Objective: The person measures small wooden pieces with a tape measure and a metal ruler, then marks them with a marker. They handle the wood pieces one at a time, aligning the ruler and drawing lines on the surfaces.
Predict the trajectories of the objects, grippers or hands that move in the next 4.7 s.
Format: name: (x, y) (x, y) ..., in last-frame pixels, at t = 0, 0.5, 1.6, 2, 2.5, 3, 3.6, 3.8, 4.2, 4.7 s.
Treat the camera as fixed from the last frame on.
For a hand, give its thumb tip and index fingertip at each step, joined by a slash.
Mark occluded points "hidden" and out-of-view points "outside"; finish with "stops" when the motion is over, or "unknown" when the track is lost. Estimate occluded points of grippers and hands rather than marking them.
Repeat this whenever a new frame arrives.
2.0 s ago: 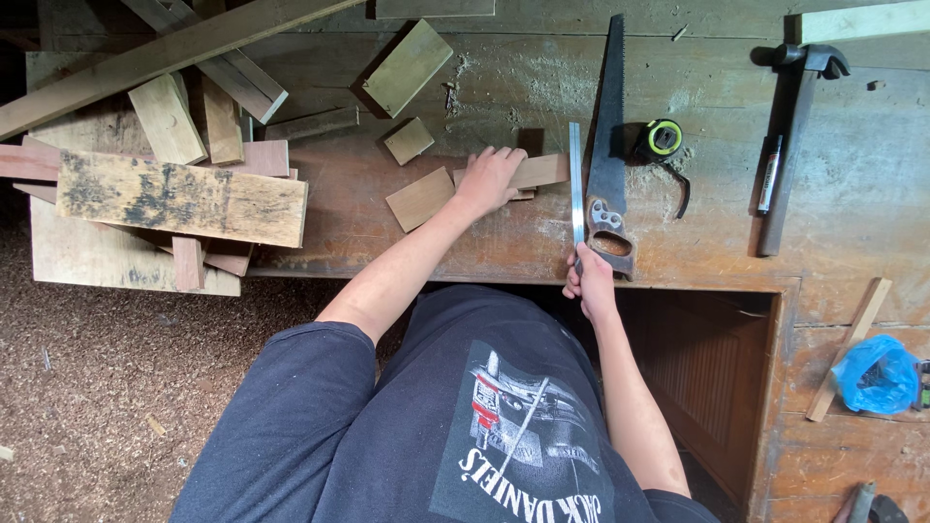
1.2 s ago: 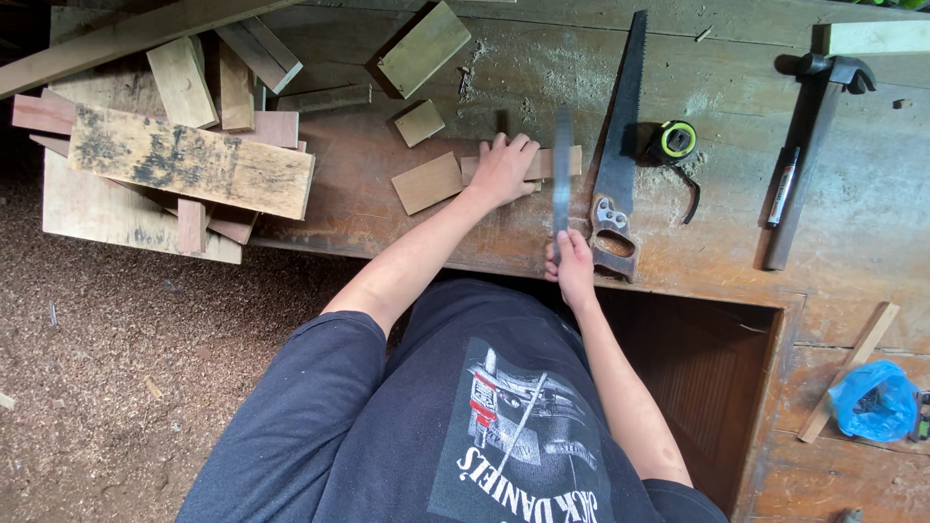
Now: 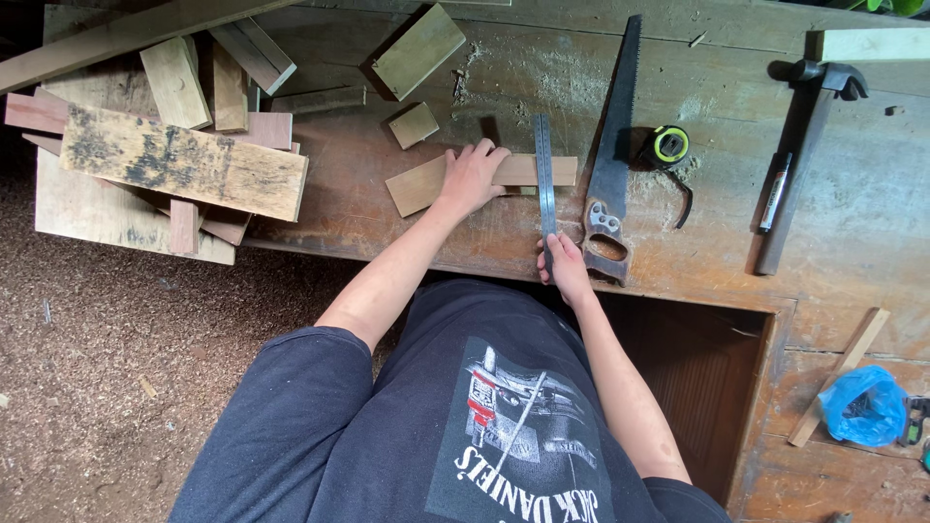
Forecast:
metal ruler: (546, 190) (546, 190) (549, 191) (548, 188) (550, 190) (529, 187) (535, 180) (537, 177) (540, 175) (507, 181)
left hand: (499, 193)/(505, 153) (499, 195)/(505, 155) (501, 196)/(507, 157) (500, 199)/(505, 154) (496, 199)/(502, 154) (481, 172)/(486, 151) (456, 186)/(453, 169) (456, 180)/(455, 167) (460, 183)/(455, 172) (425, 190)/(427, 177)
right hand: (551, 236)/(541, 246) (551, 236)/(541, 246) (554, 235)/(544, 246) (555, 234)/(545, 247) (562, 233)/(552, 242) (587, 214)/(589, 218) (611, 174)/(616, 164) (605, 176)/(623, 164) (606, 172)/(628, 158) (592, 176)/(593, 167)

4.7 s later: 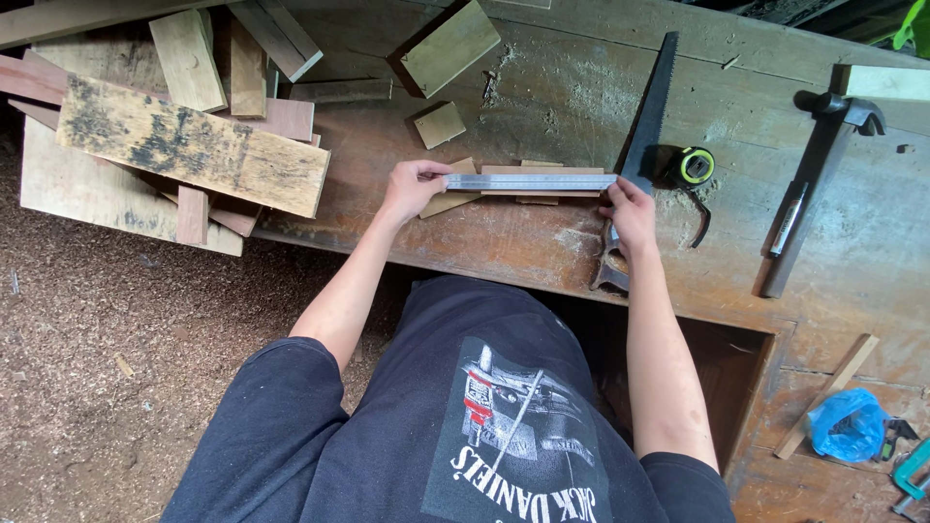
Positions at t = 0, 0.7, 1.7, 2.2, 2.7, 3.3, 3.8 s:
metal ruler: (527, 182) (529, 180) (583, 212) (636, 242) (634, 239) (614, 190) (591, 183)
thin reddish wood strip: (542, 173) (542, 173) (542, 173) (541, 173) (538, 179) (526, 192) (513, 217)
left hand: (445, 185)/(448, 172) (476, 189)/(480, 167) (519, 224)/(524, 205) (523, 200)/(540, 155) (514, 197)/(539, 164) (508, 215)/(526, 176) (492, 239)/(505, 201)
right hand: (612, 184)/(612, 174) (599, 186)/(604, 176) (588, 217)/(586, 201) (617, 243)/(641, 228) (616, 238)/(623, 211) (606, 194)/(622, 174) (576, 187)/(602, 172)

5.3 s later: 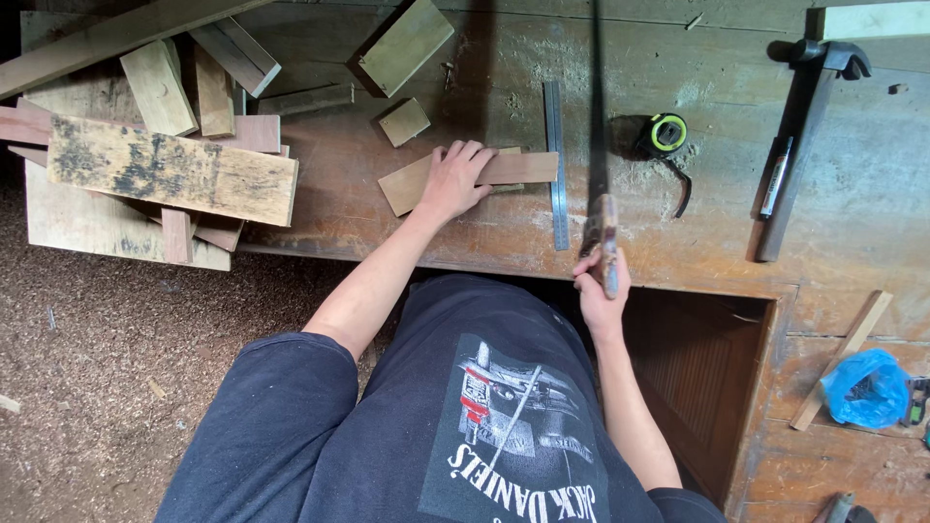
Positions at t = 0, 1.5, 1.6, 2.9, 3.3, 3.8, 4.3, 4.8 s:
hand saw: (602, 160) (529, 163) (529, 163) (522, 180) stops
left hand: (489, 192)/(493, 150) (502, 177)/(502, 165) (500, 175)/(501, 167) (496, 177)/(497, 168) stops
right hand: (579, 273)/(591, 261) (535, 254)/(547, 262) (536, 254)/(547, 261) (540, 275)/(549, 284) stops

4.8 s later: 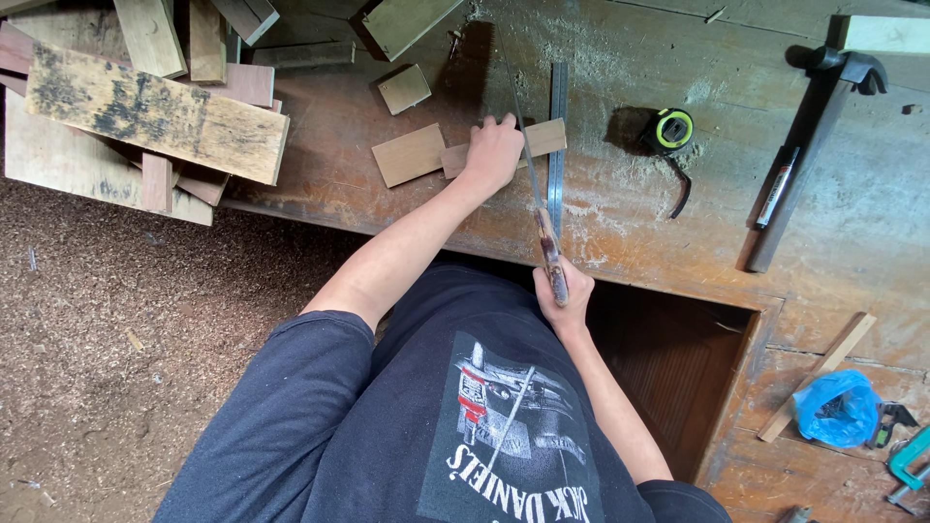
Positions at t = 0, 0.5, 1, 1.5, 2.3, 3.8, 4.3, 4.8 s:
metal ruler: (558, 154) (558, 154) (558, 154) (558, 154) (558, 154) (558, 154) (558, 154) (553, 128)
thin reddish wood strip: (516, 145) (516, 144) (518, 144) (514, 144) (517, 152) (422, 100) stops
hand saw: (532, 169) (535, 171) (540, 171) (613, 148) (614, 133) stops
white marker pen: (777, 187) (777, 187) (777, 187) (777, 187) (777, 187) (784, 215) (774, 234) (786, 244)
black marker cap: hidden hidden hidden hidden hidden (786, 172) (772, 190) (788, 196)
left hand: (501, 153)/(506, 147) (502, 154)/(507, 146) (503, 155)/(506, 151) (510, 169)/(516, 125) (509, 175)/(521, 135) (568, 205)/(577, 173) (565, 206)/(575, 166) (554, 202)/(568, 148)
right hand: (544, 268)/(550, 276) (553, 269)/(560, 278) (549, 266)/(555, 274) (594, 249)/(601, 244) (676, 207)/(688, 189) (742, 226)/(754, 229) (737, 243)/(748, 244) (746, 255)/(756, 251)

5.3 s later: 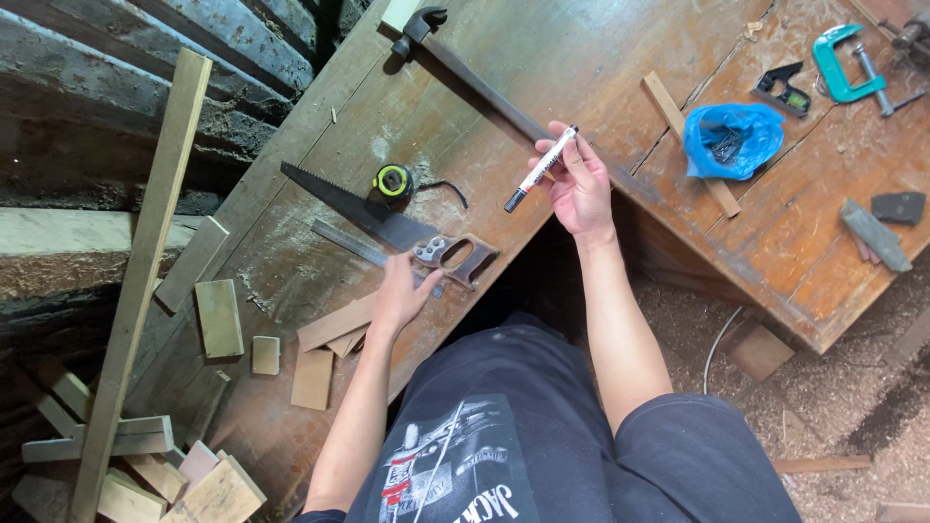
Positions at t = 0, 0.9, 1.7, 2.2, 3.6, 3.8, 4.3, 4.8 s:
white marker pen: (543, 166) (418, 297) (459, 298) (442, 281) (358, 287) (349, 301) (293, 332) (288, 385)
black marker cap: (514, 200) hidden (426, 279) hidden (366, 288) (388, 294) (350, 260) (349, 300)
left hand: (440, 273)/(413, 252) (429, 290)/(400, 282) (453, 279)/(425, 285) (398, 280)/(413, 263) (388, 293)/(371, 268) (370, 303)/(355, 273) (392, 373)/(367, 369) (368, 356)/(333, 321)
right hand: (574, 145)/(557, 130) (466, 264)/(463, 250) (508, 262)/(531, 241) (484, 243)/(470, 243) (395, 288)/(377, 270) (389, 312)/(403, 286) (346, 248)/(372, 281) (335, 292)/(333, 332)

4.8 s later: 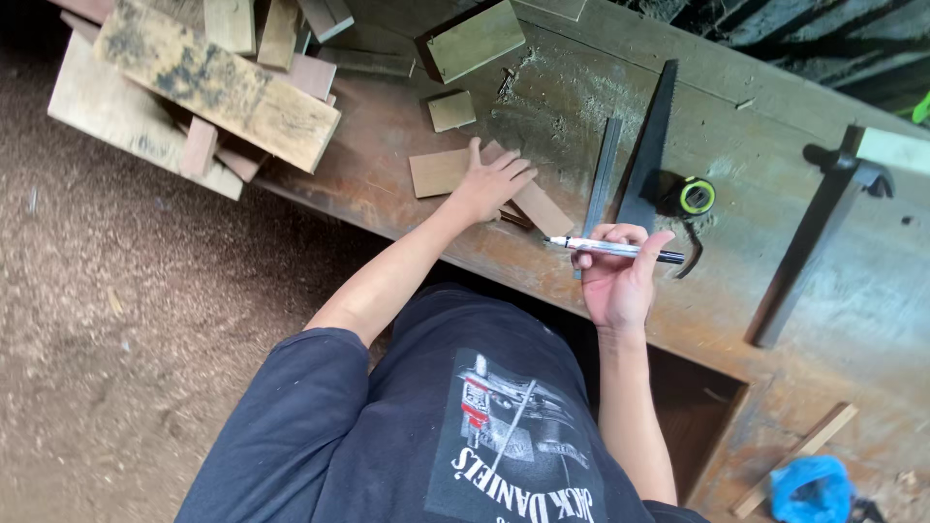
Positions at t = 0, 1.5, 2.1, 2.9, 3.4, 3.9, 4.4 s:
metal ruler: (597, 195) (632, 195) (626, 192) (627, 191) (584, 175) (490, 166) (507, 176)
thin reddish wood strip: (529, 193) (540, 184) (538, 189) (535, 191) (503, 179) stops
white marker pen: (610, 248) (641, 248) (614, 252) (620, 254) (569, 240) (568, 225) (581, 196)
black marker cap: (670, 257) (643, 227) (613, 231) (620, 231) (573, 214) (559, 204) (616, 164)
left hand: (497, 214)/(533, 170) (516, 204)/(530, 168) (519, 212)/(537, 174) (520, 216)/(537, 177) (554, 172)/(562, 148) (466, 134)/(469, 126) (434, 187)/(441, 181)
right hand: (670, 236)/(616, 238) (619, 250)/(639, 250) (600, 255)/(618, 263) (604, 256)/(612, 256) (545, 245)/(549, 232) (544, 226)/(543, 223) (561, 173)/(561, 178)

